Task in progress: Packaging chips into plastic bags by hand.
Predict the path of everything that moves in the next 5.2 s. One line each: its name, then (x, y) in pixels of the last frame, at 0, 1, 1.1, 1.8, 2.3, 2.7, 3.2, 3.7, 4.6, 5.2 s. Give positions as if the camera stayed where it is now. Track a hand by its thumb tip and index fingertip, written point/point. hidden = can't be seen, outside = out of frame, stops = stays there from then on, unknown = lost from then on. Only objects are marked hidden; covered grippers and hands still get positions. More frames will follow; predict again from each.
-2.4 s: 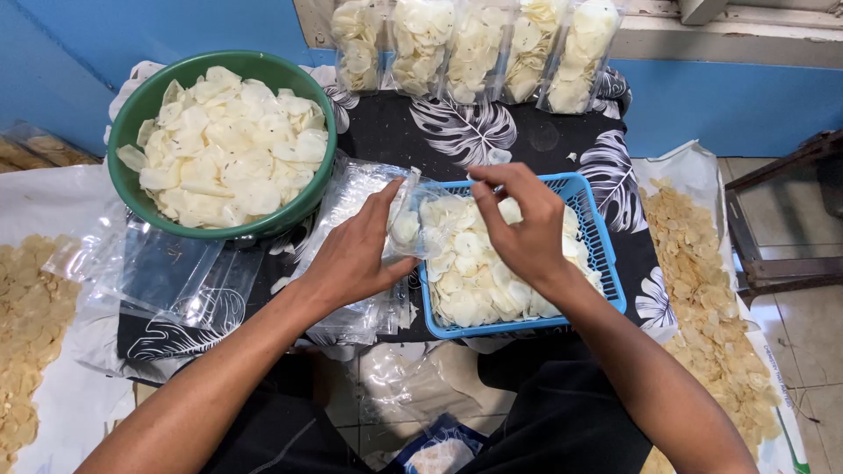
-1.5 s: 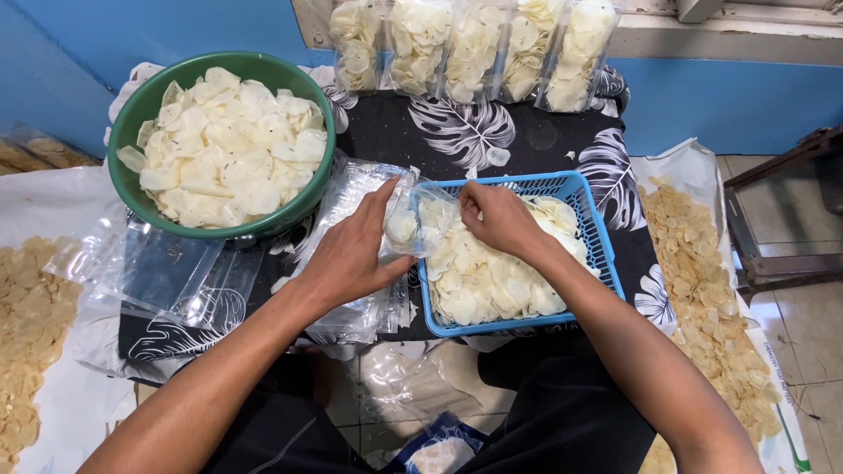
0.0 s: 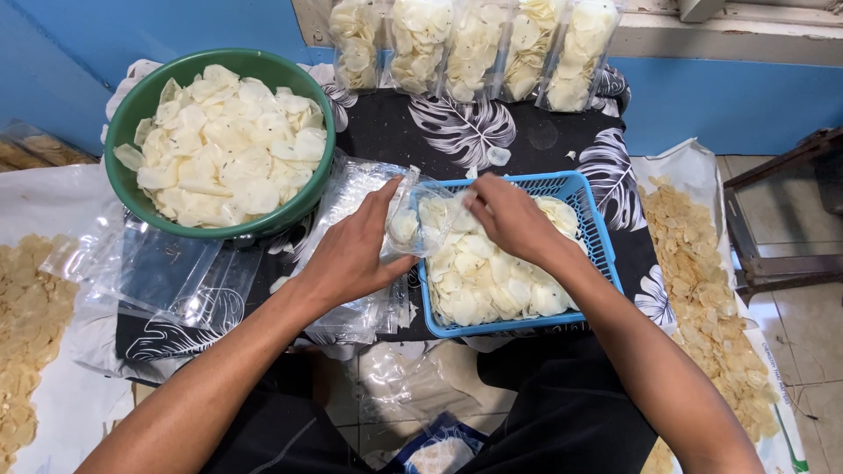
clear plastic bag partly filled with chips: (415, 221) (418, 222) (418, 222) (404, 205) (408, 216) (410, 217) (417, 215) (414, 218) (419, 220) (408, 215)
left hand: (409, 255)/(400, 175) (413, 258)/(406, 176) (412, 258)/(405, 176) (408, 239)/(372, 151) (403, 250)/(388, 170) (405, 252)/(391, 171) (410, 250)/(400, 171) (411, 251)/(399, 170) (419, 259)/(406, 177) (404, 251)/(385, 170)
right hand: (471, 205)/(473, 201) (456, 201)/(440, 198) (459, 200)/(440, 199) (482, 216)/(478, 205) (479, 242)/(474, 227) (464, 227)/(461, 217) (467, 218)/(463, 206) (477, 174)/(474, 161) (464, 176)/(458, 166) (469, 226)/(451, 215)

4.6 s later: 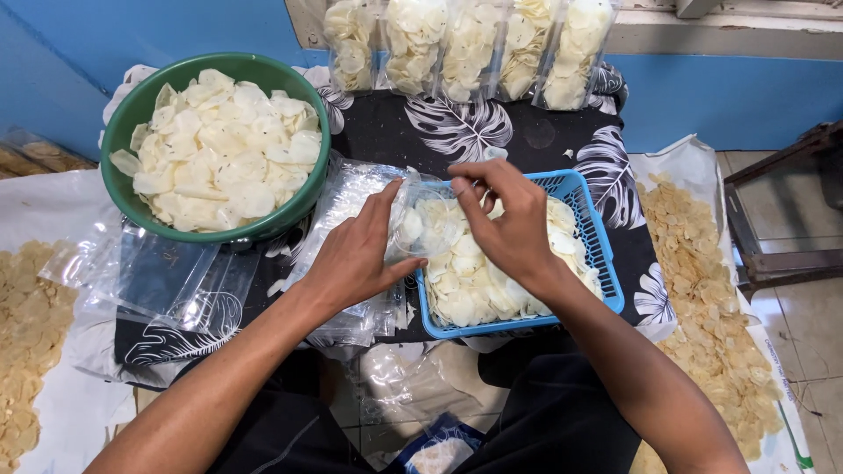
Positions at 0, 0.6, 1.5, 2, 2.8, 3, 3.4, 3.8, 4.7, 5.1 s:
left hand: (415, 260)/(400, 178) (399, 253)/(380, 171) (410, 254)/(387, 177) (404, 253)/(385, 176) stops
right hand: (458, 176)/(451, 167) (465, 226)/(448, 215) (455, 235)/(458, 229) (491, 161)/(475, 154) (449, 193)/(435, 178) (476, 168)/(470, 154) (487, 222)/(483, 208) (484, 215)/(479, 216) (467, 242)/(459, 224) (461, 241)/(452, 221)

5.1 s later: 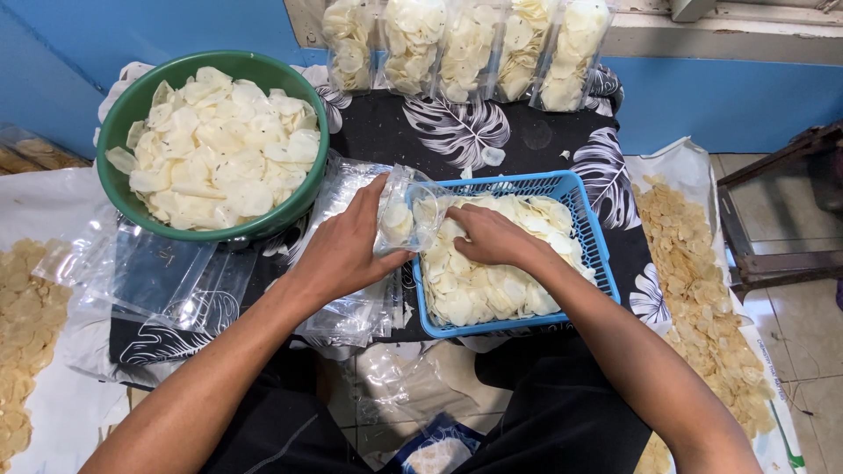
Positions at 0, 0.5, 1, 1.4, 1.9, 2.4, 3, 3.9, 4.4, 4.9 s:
clear plastic bag partly filled with chips: (406, 215) (405, 215) (408, 214) (408, 215) (408, 218) (394, 197) (400, 210) (406, 210) stops
pinch of pale chips: hidden hidden (487, 188) (429, 209) hidden hidden hidden hidden hidden hidden
left hand: (401, 251)/(386, 176) (402, 252)/(385, 176) (406, 250)/(391, 175) (407, 252)/(394, 174) (408, 254)/(394, 176) (397, 235)/(366, 151) (394, 248)/(380, 172) stops
right hand: (460, 240)/(451, 220) (465, 233)/(462, 220) (473, 185)/(468, 167) (444, 206)/(425, 188) (457, 187)/(443, 175) (474, 221)/(470, 206) (471, 209)/(464, 200) (479, 256)/(459, 246) (483, 243)/(480, 238) (476, 220)/(472, 213)

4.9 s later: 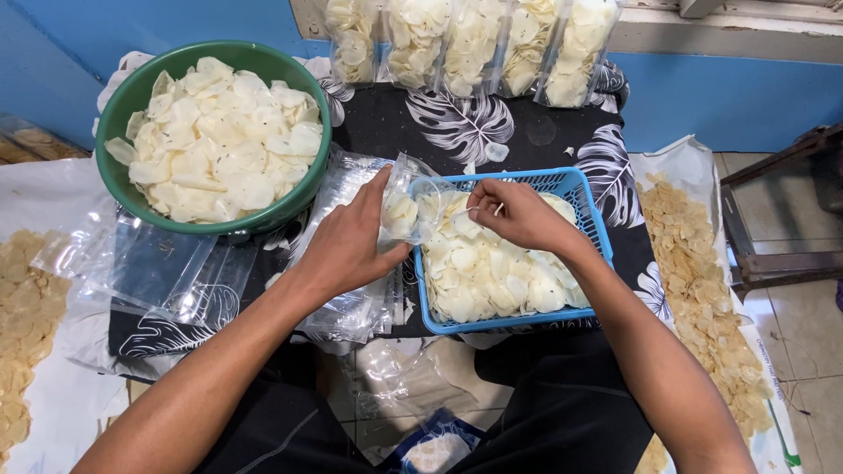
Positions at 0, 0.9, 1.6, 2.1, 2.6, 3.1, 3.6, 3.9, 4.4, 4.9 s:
pinch of pale chips: hidden hidden hidden hidden hidden hidden hidden (487, 176) (425, 204) hidden
left hand: (398, 243)/(387, 167) (412, 254)/(395, 174) (413, 236)/(372, 153) (399, 242)/(390, 193) (396, 246)/(389, 204) (396, 247)/(385, 205) (396, 246)/(385, 205) (397, 248)/(388, 206) (403, 253)/(394, 205) (404, 247)/(388, 193)
right hand: (478, 216)/(475, 209) (452, 191)/(442, 183) (494, 180)/(478, 158) (502, 153)/(483, 158) (493, 234)/(489, 215) (491, 226)/(492, 222) (473, 238)/(468, 218) (474, 181)/(471, 168) (447, 193)/(421, 192) (467, 180)/(436, 168)

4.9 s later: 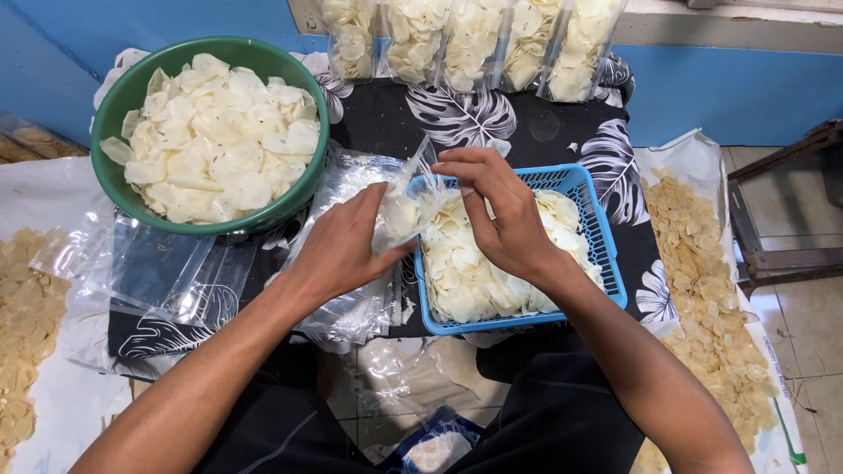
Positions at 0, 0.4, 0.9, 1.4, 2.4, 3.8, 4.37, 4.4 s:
clear plastic bag partly filled with chips: (407, 207) (404, 199) (412, 225) (406, 237) (408, 238) (408, 236) (402, 222) (400, 219)
left hand: (403, 247)/(387, 192) (400, 243)/(385, 196) (384, 258)/(385, 182) (378, 266)/(392, 191) (377, 266)/(395, 198) (376, 262)/(395, 201) (373, 244)/(386, 195) (375, 243)/(387, 194)
right hand: (467, 179)/(434, 167) (472, 176)/(444, 155) (477, 194)/(445, 202) (448, 248)/(411, 241) (438, 273)/(419, 261) (453, 266)/(420, 242) (508, 186)/(480, 192) (507, 186)/(480, 189)

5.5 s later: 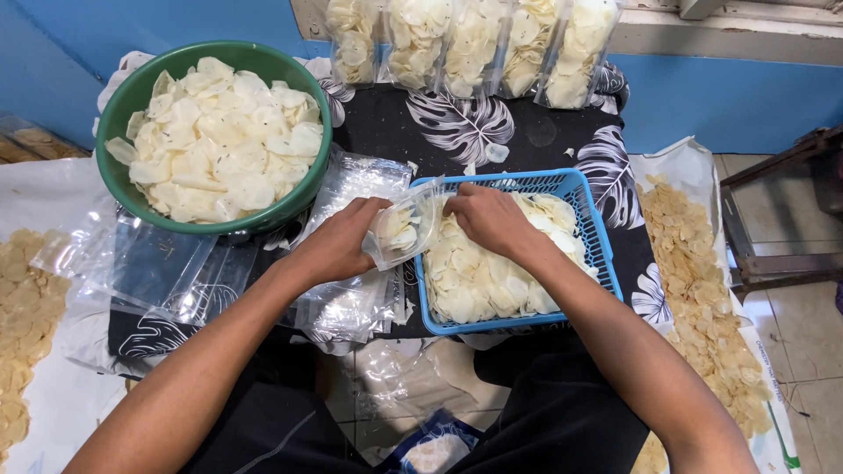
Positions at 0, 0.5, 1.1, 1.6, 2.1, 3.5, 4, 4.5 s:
pinch of pale chips: hidden hidden (434, 191) (432, 208) hidden hidden hidden hidden
right hand: (459, 213)/(453, 212) (442, 220)/(450, 212) (435, 215)/(425, 208) (448, 220)/(435, 220) (422, 239)/(403, 245) (470, 201)/(470, 198) (444, 221)/(437, 217) (424, 222)/(406, 220)

